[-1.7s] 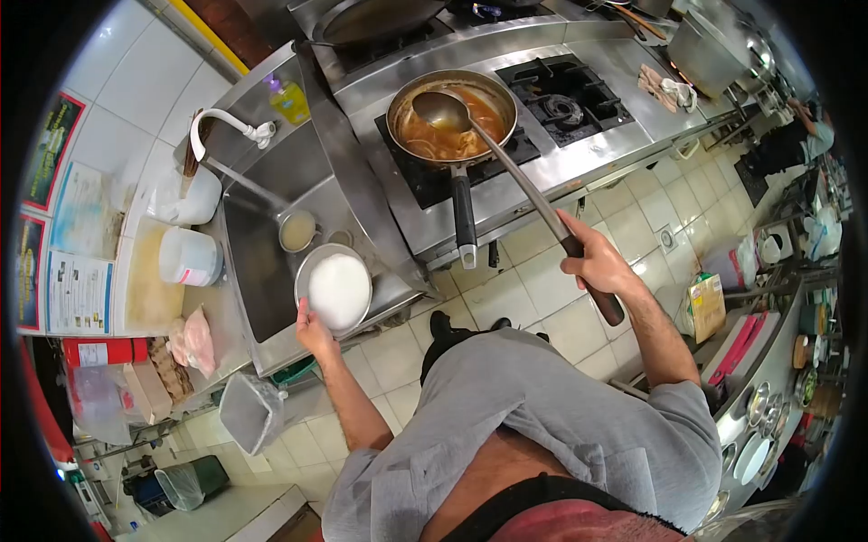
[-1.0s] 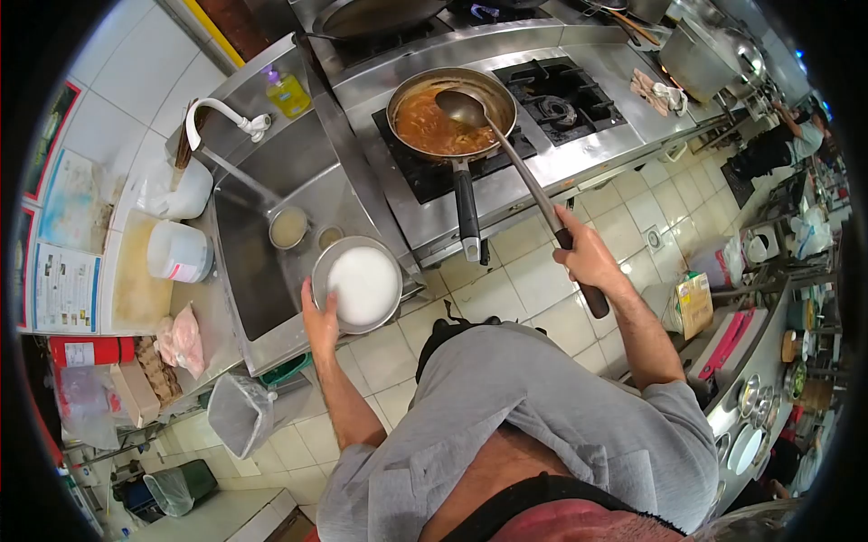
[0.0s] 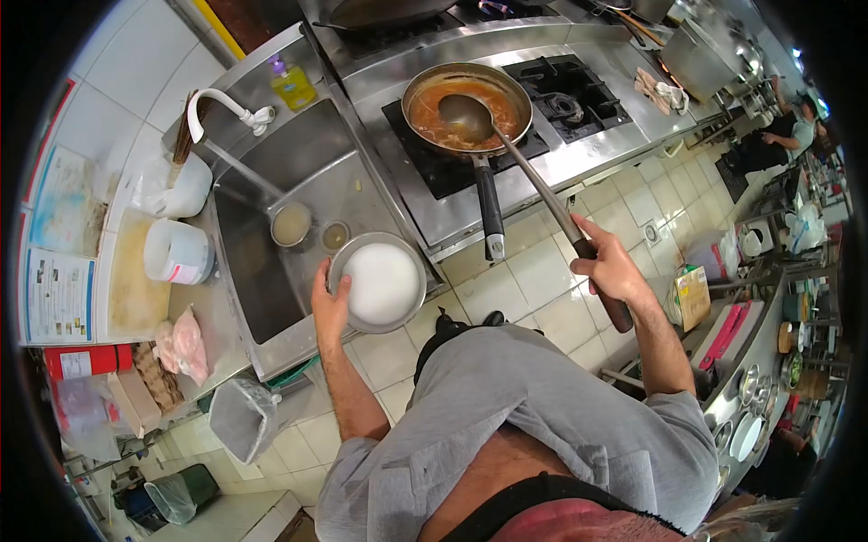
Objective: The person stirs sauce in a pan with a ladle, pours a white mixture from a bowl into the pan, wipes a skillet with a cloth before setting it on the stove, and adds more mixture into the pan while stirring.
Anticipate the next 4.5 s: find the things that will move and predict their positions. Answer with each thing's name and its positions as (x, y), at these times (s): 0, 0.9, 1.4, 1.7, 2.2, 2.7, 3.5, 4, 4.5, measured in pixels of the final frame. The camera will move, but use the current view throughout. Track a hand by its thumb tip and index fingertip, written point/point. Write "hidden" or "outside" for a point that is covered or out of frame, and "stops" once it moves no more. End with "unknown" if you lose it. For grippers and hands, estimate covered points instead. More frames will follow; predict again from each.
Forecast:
long metal ladle with dark handle: (545, 192) (525, 188) (514, 182) (527, 169) (555, 156) (510, 154) (531, 137) stops
left hand: (346, 274)/(327, 256) (353, 275)/(331, 259) (349, 278)/(326, 264) (349, 278)/(331, 262) (327, 368)/(321, 370) outside outside outside outside
right hand: (578, 265)/(573, 215) (564, 254)/(558, 209) (549, 250)/(546, 206) (555, 226)/(552, 183) (579, 181)/(585, 190) (514, 178)/(518, 183) (294, 64)/(289, 62) (258, 115)/(264, 103) (274, 117)/(263, 108)

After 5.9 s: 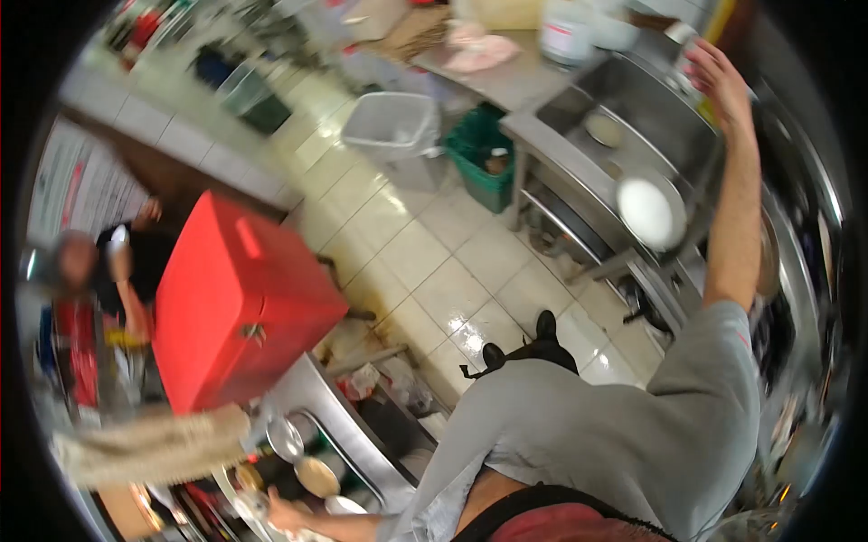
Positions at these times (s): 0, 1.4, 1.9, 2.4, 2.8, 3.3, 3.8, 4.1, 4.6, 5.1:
long metal ladle with dark handle: (751, 309) (751, 309) (751, 309) (751, 309) (751, 309) (765, 313) (763, 329) (769, 339) (769, 325) (761, 334)
dark sauce squeeze bottle: hidden (524, 424) (621, 365) (581, 366) (648, 355) (699, 355) (749, 295) (739, 269) (751, 267) (700, 349)
left hand: (273, 483)/(280, 506) (521, 441)/(457, 404) (638, 376)/(598, 324) (596, 369)/(563, 322) (658, 366)/(647, 302) (712, 352)/(706, 303) (778, 290)/(770, 250) (770, 271)/(757, 242) (784, 265)/(771, 227) (738, 343)/(716, 278)
right hand: (699, 46)/(692, 38) (819, 271)/(835, 265) (739, 278)/(722, 250) (698, 257)/(705, 215) (774, 358)/(770, 348) (759, 367)/(767, 347) (779, 368)/(775, 355) (773, 385)/(770, 366) (757, 369)/(763, 352) (747, 373)/(759, 347)

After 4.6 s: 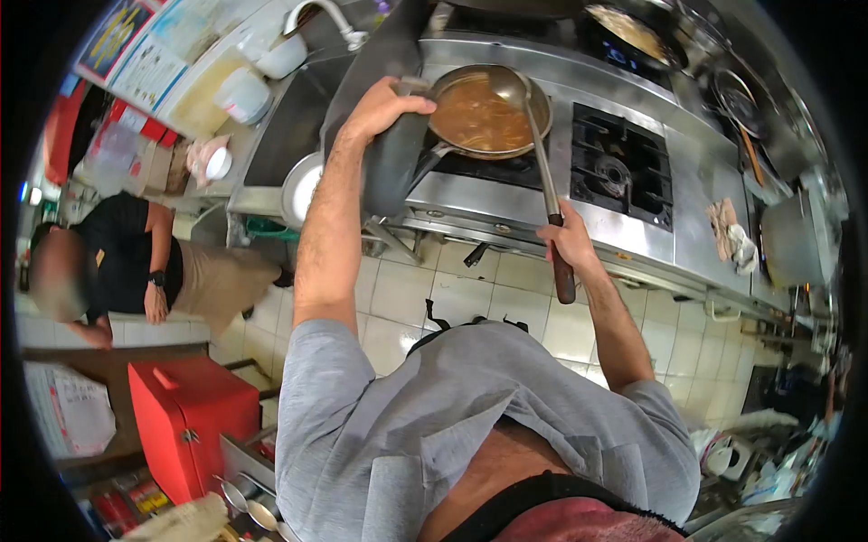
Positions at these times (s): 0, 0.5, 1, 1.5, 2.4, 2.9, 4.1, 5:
long metal ladle with dark handle: (542, 165) (525, 188) (489, 180) hidden hidden hidden hidden (485, 183)
dark sauce squeeze bottle: (395, 152) (226, 316) (178, 491) (214, 541) hidden hidden hidden hidden
left hand: (428, 105)/(407, 88) (224, 295)/(187, 273) (163, 480)/(163, 499) (201, 537)/outside (160, 507)/(165, 527) (98, 288)/(95, 278) (135, 221)/(140, 205) (318, 219)/(329, 179)
right hand: (542, 227)/(544, 201) (539, 239)/(537, 200) (488, 196)/(480, 160) (240, 114)/(239, 86) (149, 200)/(144, 191) (194, 173)/(195, 164) (277, 372)/(284, 368) (502, 266)/(528, 232)

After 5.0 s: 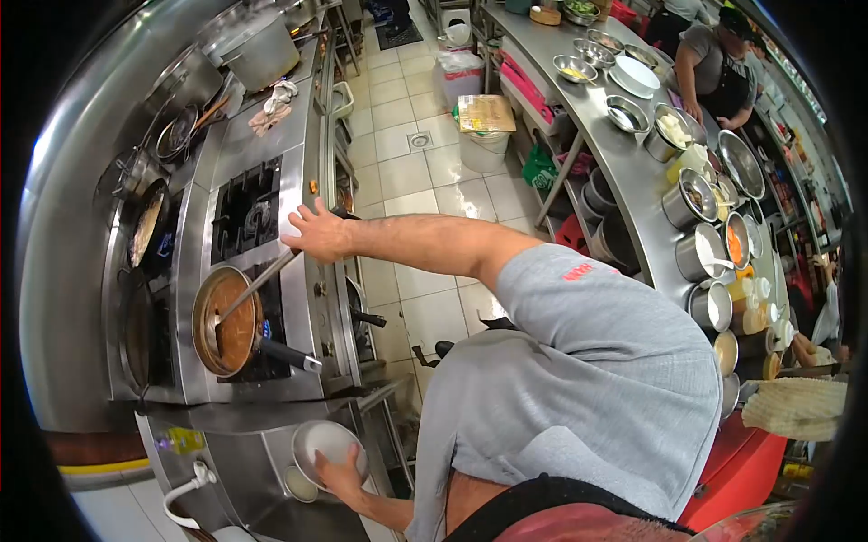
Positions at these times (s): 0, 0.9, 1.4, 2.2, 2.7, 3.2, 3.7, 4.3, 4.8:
long metal ladle with dark handle: (260, 280) (261, 261) (238, 274) (247, 299) (246, 308) (245, 306) (243, 293) (254, 286) (253, 294)
steel bowl of white mixture: (328, 454) (328, 454) (328, 454) (328, 454) (328, 454) (328, 454) (328, 454) (330, 480) (218, 489)
left hand: (355, 445)/(316, 447) (341, 447)/(334, 452) (342, 441)/(323, 461) (340, 473)/(326, 494) (341, 454)/(319, 477) (341, 448)/(330, 462) (329, 457)/(309, 461) (354, 491)/(342, 497) (243, 511)/(243, 505)
right hand: (319, 247)/(286, 236) (269, 273)/(276, 269) (257, 270)/(264, 265) (290, 300)/(283, 292) (276, 297)/(276, 298) (267, 287)/(272, 286) (268, 270)/(267, 277) (297, 282)/(279, 270) (304, 294)/(281, 279)

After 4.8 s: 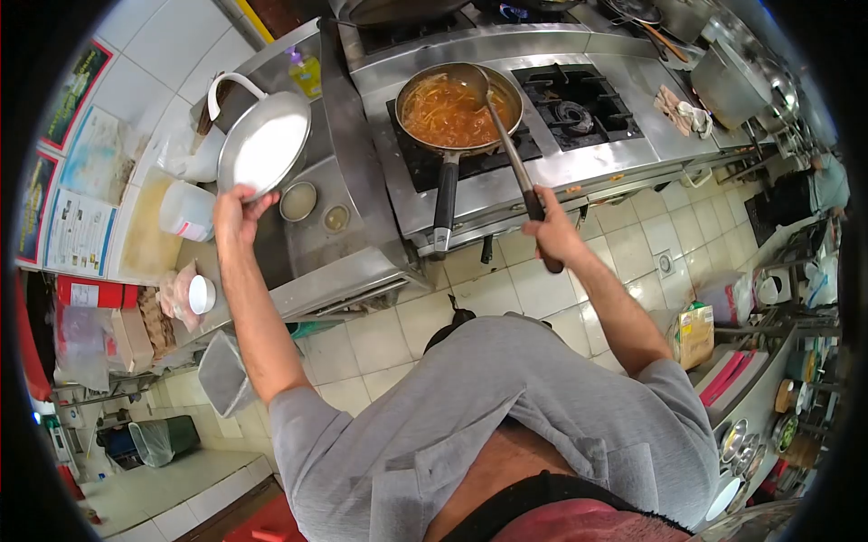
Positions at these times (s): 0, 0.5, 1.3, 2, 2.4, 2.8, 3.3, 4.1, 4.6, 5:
long metal ladle with dark handle: (511, 156) (515, 157) (515, 155) (518, 158) (515, 164) (521, 150) (509, 165) (541, 179) (531, 146) (536, 164)
steel bowl of white mixture: (264, 146) (350, 60) (381, 68) (375, 66) (378, 64) (379, 61) (382, 68) (315, 83) (294, 253) (331, 270)
left hand: (248, 186)/(255, 180) (326, 86)/(333, 84) (355, 78)/(348, 66) (351, 79)/(338, 63) (359, 81)/(349, 64) (358, 82)/(348, 65) (356, 80)/(341, 65) (294, 124)/(259, 104) (295, 289)/(255, 273) (339, 296)/(302, 289)
right hand: (524, 223)/(534, 187) (525, 229)/(534, 194) (535, 226)/(542, 190) (554, 206)/(549, 183) (551, 212)/(542, 193) (565, 248)/(562, 195) (542, 212)/(531, 198) (623, 270)/(603, 218) (596, 211)/(579, 168) (573, 196)/(558, 178)

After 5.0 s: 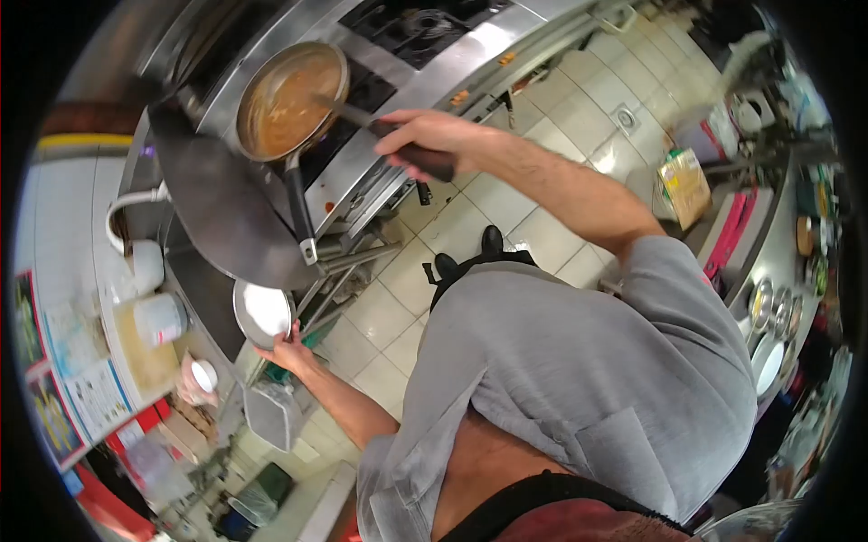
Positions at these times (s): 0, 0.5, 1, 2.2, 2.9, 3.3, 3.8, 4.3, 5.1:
long metal ladle with dark handle: (361, 119) (346, 133) stops
black skillet: hidden hidden hidden (518, 68) (520, 64) (539, 65) (608, 126) (661, 11) outside
left hand: (281, 330)/(255, 338) (276, 326)/(251, 330) (278, 334)/(268, 352) (516, 116)/(502, 104) (524, 89)/(521, 91) (527, 92)/(524, 93) (579, 177)/(574, 177) (654, 156)/(654, 144) (471, 35)/(486, 41)
right hand: (381, 148)/(376, 127) (513, 196)/(505, 198) (582, 245)/(583, 240) (592, 244)/(607, 241) (596, 243)/(610, 241) (594, 240)/(607, 238) (595, 246)/(604, 246) (637, 227)/(638, 227) (612, 152)/(612, 148)

